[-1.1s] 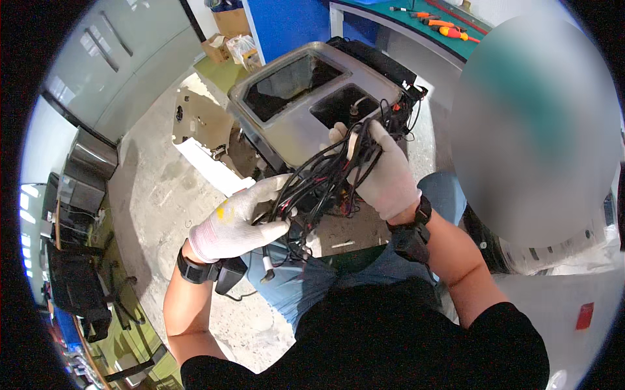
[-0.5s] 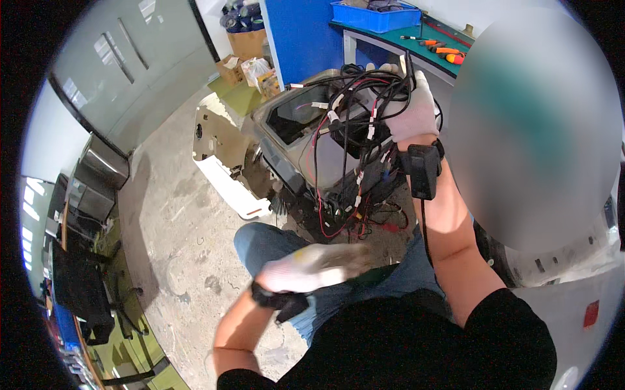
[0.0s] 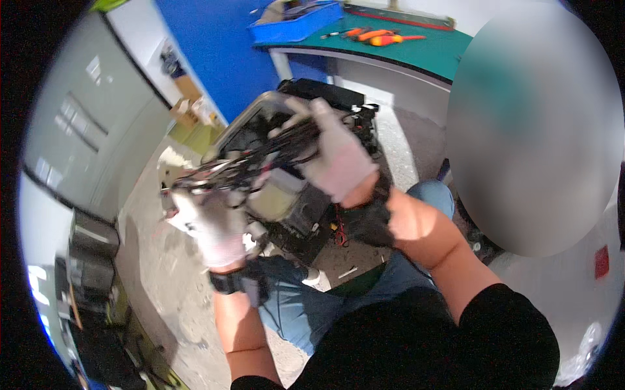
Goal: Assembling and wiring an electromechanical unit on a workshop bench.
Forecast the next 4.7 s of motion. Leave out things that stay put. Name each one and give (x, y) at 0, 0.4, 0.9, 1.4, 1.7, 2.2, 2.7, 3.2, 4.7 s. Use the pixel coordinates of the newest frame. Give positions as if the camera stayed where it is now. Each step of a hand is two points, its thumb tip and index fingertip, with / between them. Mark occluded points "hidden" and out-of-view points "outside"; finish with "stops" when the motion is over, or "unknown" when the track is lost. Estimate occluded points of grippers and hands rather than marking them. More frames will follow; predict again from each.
black wiring harness bundle: (264, 158) (253, 128) (259, 130) (281, 141) (283, 140) (304, 144) stops
left hand: (189, 184)/(203, 162) (191, 91)/(189, 92) (234, 115)/(239, 101) (252, 141)/(254, 138) (246, 148)/(246, 144) (286, 157)/(282, 128) (262, 136)/(264, 133) (235, 101)/(235, 93) (276, 123)/(284, 102)
right hand: (321, 102)/(292, 102) (260, 110)/(247, 125) (253, 129)/(260, 153) (256, 148)/(265, 169) (255, 149)/(264, 169) (339, 200)/(348, 209) (339, 200)/(344, 205) (333, 202)/(331, 202) (368, 187)/(367, 192)

